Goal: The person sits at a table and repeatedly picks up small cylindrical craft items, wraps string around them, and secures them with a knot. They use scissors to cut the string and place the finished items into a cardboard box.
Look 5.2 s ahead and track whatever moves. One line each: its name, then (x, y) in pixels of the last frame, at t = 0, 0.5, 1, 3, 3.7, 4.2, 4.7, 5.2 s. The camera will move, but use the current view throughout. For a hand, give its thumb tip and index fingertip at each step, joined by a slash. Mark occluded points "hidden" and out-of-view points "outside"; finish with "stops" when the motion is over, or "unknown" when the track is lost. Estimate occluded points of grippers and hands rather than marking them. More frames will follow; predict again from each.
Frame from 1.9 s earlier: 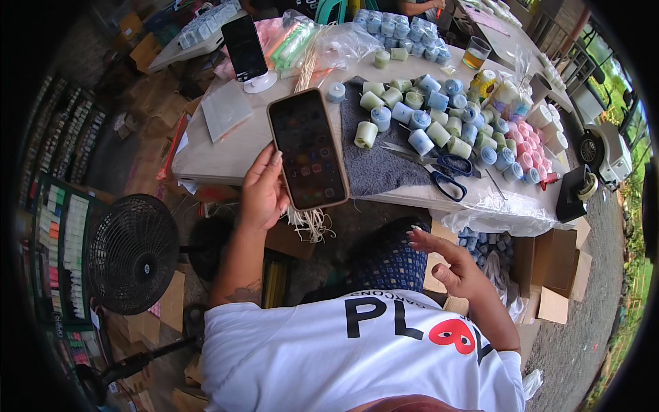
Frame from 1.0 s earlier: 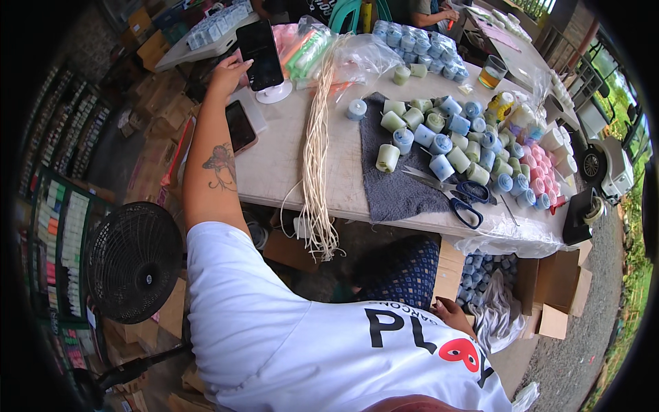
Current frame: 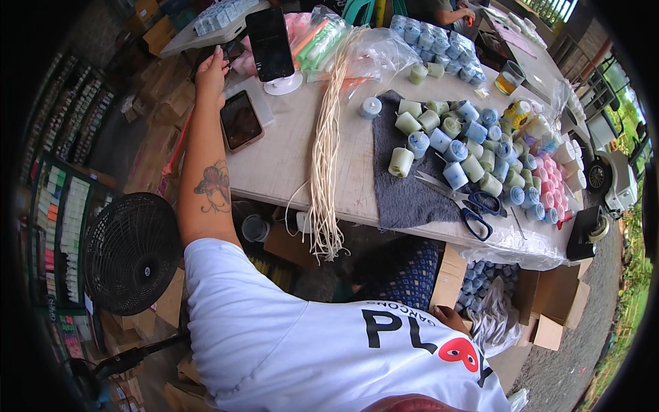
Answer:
left hand: (221, 47)/(223, 54) (252, 52)/(247, 52) (258, 42)/(258, 51) (264, 45)/(264, 56) (244, 42)/(256, 49) (248, 44)/(259, 50) (303, 58)/(242, 55) (297, 67)/(246, 53)
right hand: (436, 309)/(437, 309) (439, 322)/(444, 323) (439, 327)/(444, 328) stops

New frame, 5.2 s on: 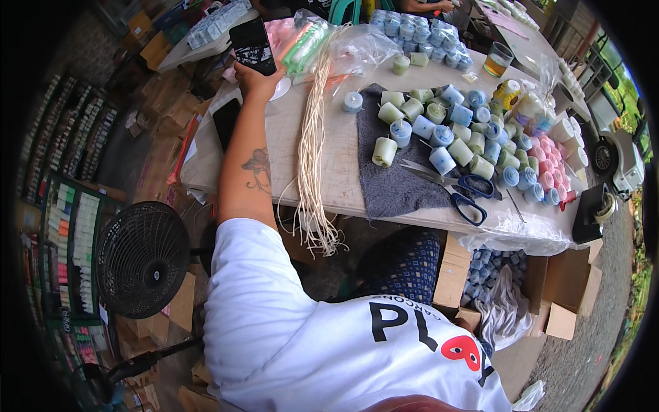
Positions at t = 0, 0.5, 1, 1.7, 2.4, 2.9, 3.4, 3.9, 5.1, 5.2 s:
black smartphone with white stand: (252, 47) (254, 49) (251, 52) (252, 63) (252, 63) (263, 70) (262, 72) (263, 70) (251, 52) (251, 52)
left hand: (283, 71)/(234, 63) (285, 72)/(238, 68) (279, 75)/(232, 68) (280, 142)/(267, 135) (197, 67)/(203, 64) (211, 64)/(237, 45) (213, 67)/(234, 47) (210, 69)/(235, 49) (450, 233)/(471, 215) (452, 224)/(470, 206)
right hand: (446, 321)/(452, 322) (446, 321)/(451, 322) (449, 319)/(454, 319) (453, 320)/(454, 324) (395, 125)/(391, 106) (249, 51)/(265, 37) (251, 52)/(271, 39) (269, 47)/(279, 46) (454, 325)/(460, 321) (455, 324)/(461, 321)

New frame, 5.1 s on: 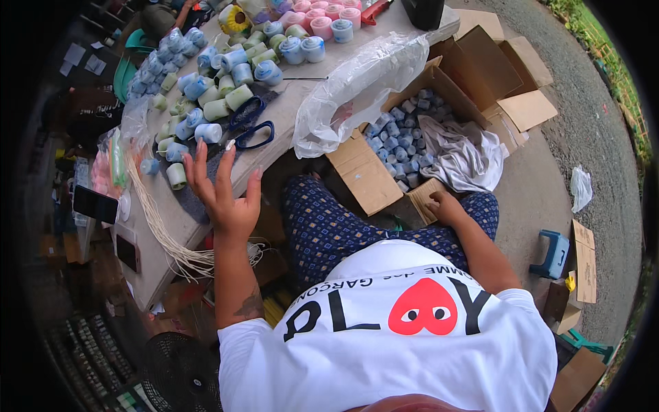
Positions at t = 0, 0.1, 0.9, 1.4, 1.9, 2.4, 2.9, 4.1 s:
left hand: (254, 170)/(232, 147) (253, 161)/(233, 139) (143, 181)/(136, 185) (136, 175)/(129, 179) (141, 165)/(140, 167) (128, 173)/(129, 177) (134, 170)/(128, 181) (378, 247)/(401, 226)
right hand: (428, 206)/(431, 197) (428, 203)/(432, 195) (431, 190)/(435, 186) (432, 190)/(436, 184) (433, 191)/(438, 187) (435, 190)/(439, 186) (433, 190)/(437, 186) (503, 174)/(428, 142)

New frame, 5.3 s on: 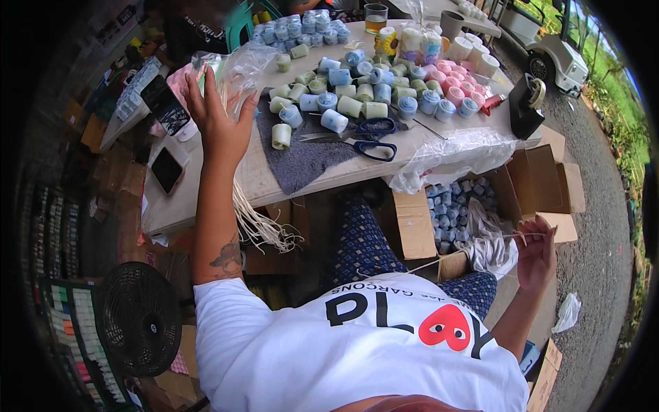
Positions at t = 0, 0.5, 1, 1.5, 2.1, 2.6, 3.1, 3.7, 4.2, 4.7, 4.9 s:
single cream wick string: (468, 250) (515, 245) (461, 273) (490, 260) (504, 237) (479, 260) (475, 267) (515, 224) (539, 214) (533, 213) (538, 210)
small blue and white candle: hidden hidden hidden hidden hidden hidden hidden hidden (437, 209) (458, 232) (467, 220)
left hand: (261, 104)/(210, 70) (442, 238)/(438, 249) (307, 216)/(309, 222) (435, 221)/(439, 201) (502, 252)/(502, 249) (506, 197)/(504, 216) (457, 271)/(461, 263) (527, 179)/(527, 178) (439, 215)/(438, 206) (457, 237)/(460, 224) (467, 215)/(468, 219)
right hand: (554, 231)/(536, 214) (576, 276)/(571, 260) (569, 308)/(566, 292) (540, 270)/(533, 264) (495, 271)/(492, 263) (457, 275)/(459, 264) (479, 257)/(481, 250) (606, 294)/(609, 283) (486, 263)/(485, 261) (483, 259)/(484, 257) (490, 248)/(491, 245)

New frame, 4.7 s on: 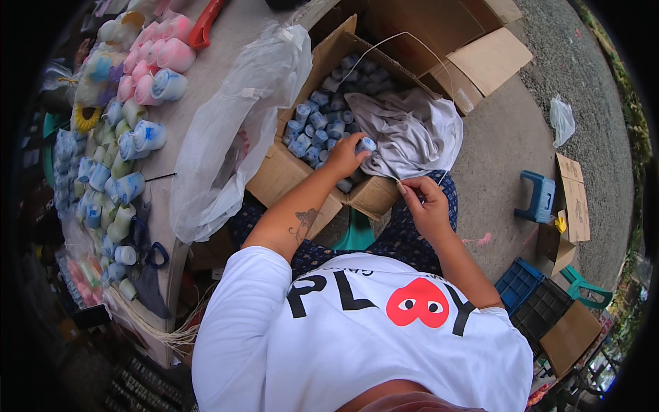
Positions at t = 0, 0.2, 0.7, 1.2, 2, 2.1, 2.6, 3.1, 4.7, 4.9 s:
single cream wick string: (449, 77) (450, 79) (441, 136) (447, 155) (446, 151) (445, 150) (445, 125) (443, 124) (294, 274) (215, 312)
small blue and white candle: (366, 146) (349, 152) (323, 220) (336, 243) (334, 233) (335, 234) (339, 223) (344, 224) (355, 233) (382, 194)
left hand: (367, 154)/(363, 134) (342, 150)/(352, 146) (324, 234)/(323, 208) (337, 253)/(342, 235) (312, 228)/(340, 224) (315, 230)/(339, 225) (332, 228)/(328, 210) (343, 232)/(332, 210) (255, 327)/(246, 323) outside/(93, 395)
right hand: (402, 189)/(403, 184) (396, 184)/(397, 177) (374, 249)/(369, 244) (379, 266)/(374, 263) (376, 265)/(374, 265) (375, 264)/(371, 265) (381, 247)/(377, 237) (381, 249)/(379, 246) (355, 246)/(354, 224) (388, 201)/(384, 183)

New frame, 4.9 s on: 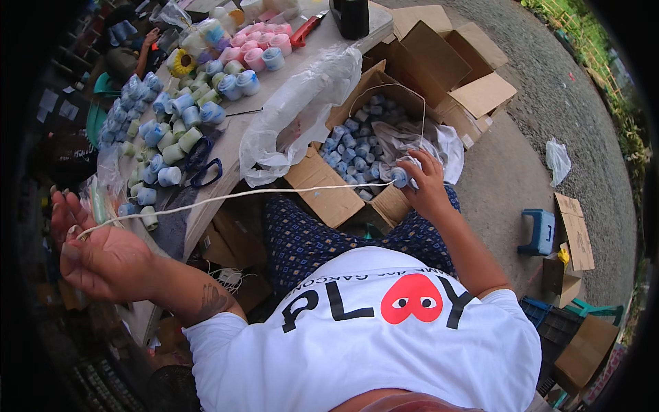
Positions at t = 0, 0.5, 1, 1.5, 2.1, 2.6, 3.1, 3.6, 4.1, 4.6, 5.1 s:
single cream wick string: (268, 191) (252, 183) (329, 220) (340, 248) (349, 216) (355, 235) (345, 250) (335, 250) (316, 242) (305, 246) (303, 252)
small blue and white candle: (399, 177) (442, 123) (429, 135) (415, 132) (384, 133) (353, 172) (356, 187) (322, 184) (261, 196) (252, 203) (239, 214)
right hand: (404, 186)/(401, 165) (441, 131)/(441, 114) (429, 142)/(432, 133) (412, 135)/(417, 130) (385, 146)/(383, 115) (363, 203)/(359, 159) (355, 211)/(359, 175) (339, 192)/(335, 156) (226, 139)/(220, 134) (225, 172)/(218, 168) (221, 162)/(207, 156)

